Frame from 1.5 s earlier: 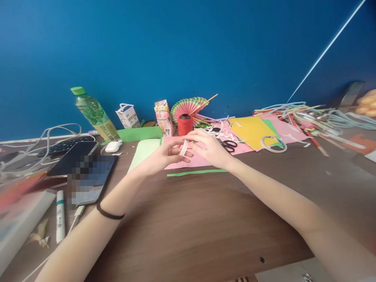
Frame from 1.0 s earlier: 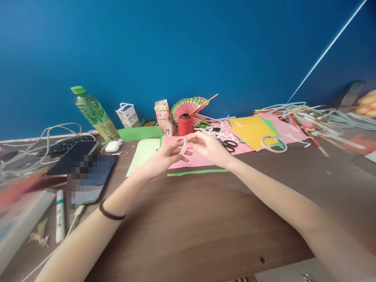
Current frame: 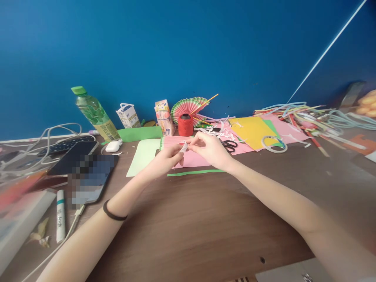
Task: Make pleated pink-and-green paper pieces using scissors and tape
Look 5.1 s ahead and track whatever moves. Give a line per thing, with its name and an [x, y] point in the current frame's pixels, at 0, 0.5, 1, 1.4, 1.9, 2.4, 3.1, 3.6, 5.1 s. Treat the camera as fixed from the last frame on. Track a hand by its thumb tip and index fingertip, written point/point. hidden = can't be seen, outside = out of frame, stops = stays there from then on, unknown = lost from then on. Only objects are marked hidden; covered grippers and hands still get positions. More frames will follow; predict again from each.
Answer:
white double-sided tape roll: [182, 150] [178, 149] [174, 148] [179, 149] [184, 151] [188, 152] [190, 149] [184, 149] [180, 145]
left hand: [184, 154]/[186, 161] [182, 154]/[182, 158] [179, 155]/[181, 157] [181, 153]/[184, 154] [185, 153]/[187, 156] [191, 152]/[193, 156] [193, 153]/[194, 156] [191, 152]/[189, 150] [186, 152]/[184, 152]
right hand: [188, 147]/[193, 149] [188, 150]/[193, 153] [184, 155]/[190, 157] [187, 147]/[193, 149] [191, 142]/[193, 144] [192, 144]/[195, 144] [192, 142]/[194, 135] [190, 144]/[187, 141] [190, 149]/[191, 152]

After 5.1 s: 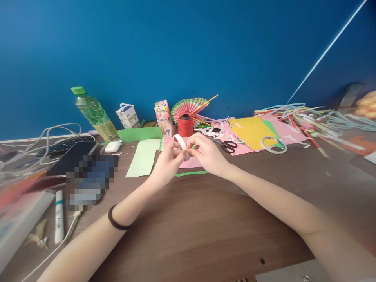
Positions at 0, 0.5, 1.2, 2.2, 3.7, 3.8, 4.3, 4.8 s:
white double-sided tape roll: [180, 146] [184, 149] [182, 149] [178, 145] [179, 147] [179, 148] [184, 157] [185, 155]
left hand: [186, 153]/[184, 153] [187, 149]/[186, 148] [187, 154]/[185, 150] [187, 153]/[185, 144] [182, 148]/[184, 140] [184, 151]/[186, 140] [187, 154]/[194, 155] [180, 152]/[188, 143]
right hand: [190, 149]/[191, 153] [189, 148]/[189, 148] [189, 149]/[187, 154] [188, 150]/[185, 155] [187, 153]/[185, 158] [188, 151]/[186, 155] [190, 145]/[192, 145] [197, 136]/[199, 136]

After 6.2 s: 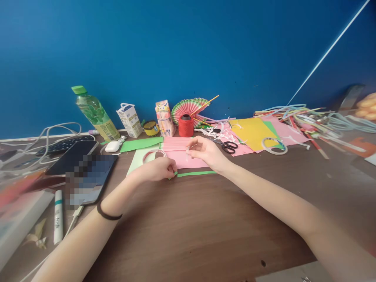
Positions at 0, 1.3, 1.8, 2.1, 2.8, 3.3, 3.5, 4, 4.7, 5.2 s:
small piece of white tape: [188, 152] [186, 162] stops
left hand: [172, 175]/[175, 175] [188, 164]/[186, 166] stops
right hand: [187, 154]/[190, 148] [186, 162]/[185, 156] stops

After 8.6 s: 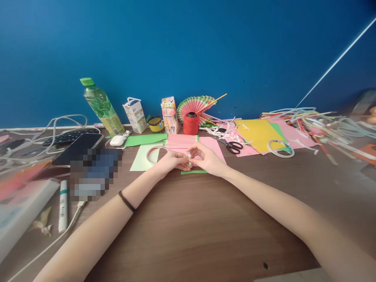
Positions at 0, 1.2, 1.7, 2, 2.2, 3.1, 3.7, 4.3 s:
right hand: [190, 161]/[188, 153] [192, 161]/[186, 155] [194, 160]/[187, 155] [194, 154]/[191, 151] [193, 154]/[192, 153] [196, 161]/[192, 161] [190, 161]/[191, 154] [190, 159]/[191, 153]

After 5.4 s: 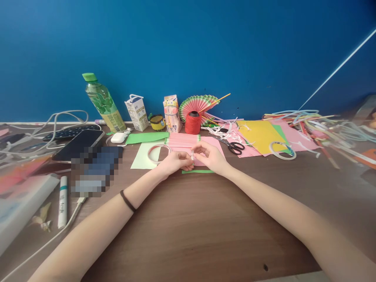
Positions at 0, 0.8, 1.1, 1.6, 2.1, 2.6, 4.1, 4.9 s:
small piece of white tape: [192, 157] [193, 157] [194, 156] [194, 154] [186, 154] [182, 153] [189, 160] [189, 161]
left hand: [197, 162]/[192, 164] [196, 160]/[192, 164] [196, 159]/[193, 162] [192, 155]/[190, 157] [188, 157]/[185, 159] [182, 156]/[180, 159] [186, 160]/[178, 167] [183, 160]/[177, 166]
right hand: [195, 155]/[193, 152] [192, 155]/[197, 149] [194, 154]/[197, 148] [193, 153]/[197, 146] [192, 155]/[194, 150] [188, 173]/[185, 174] [191, 160]/[190, 155] [191, 160]/[189, 156]

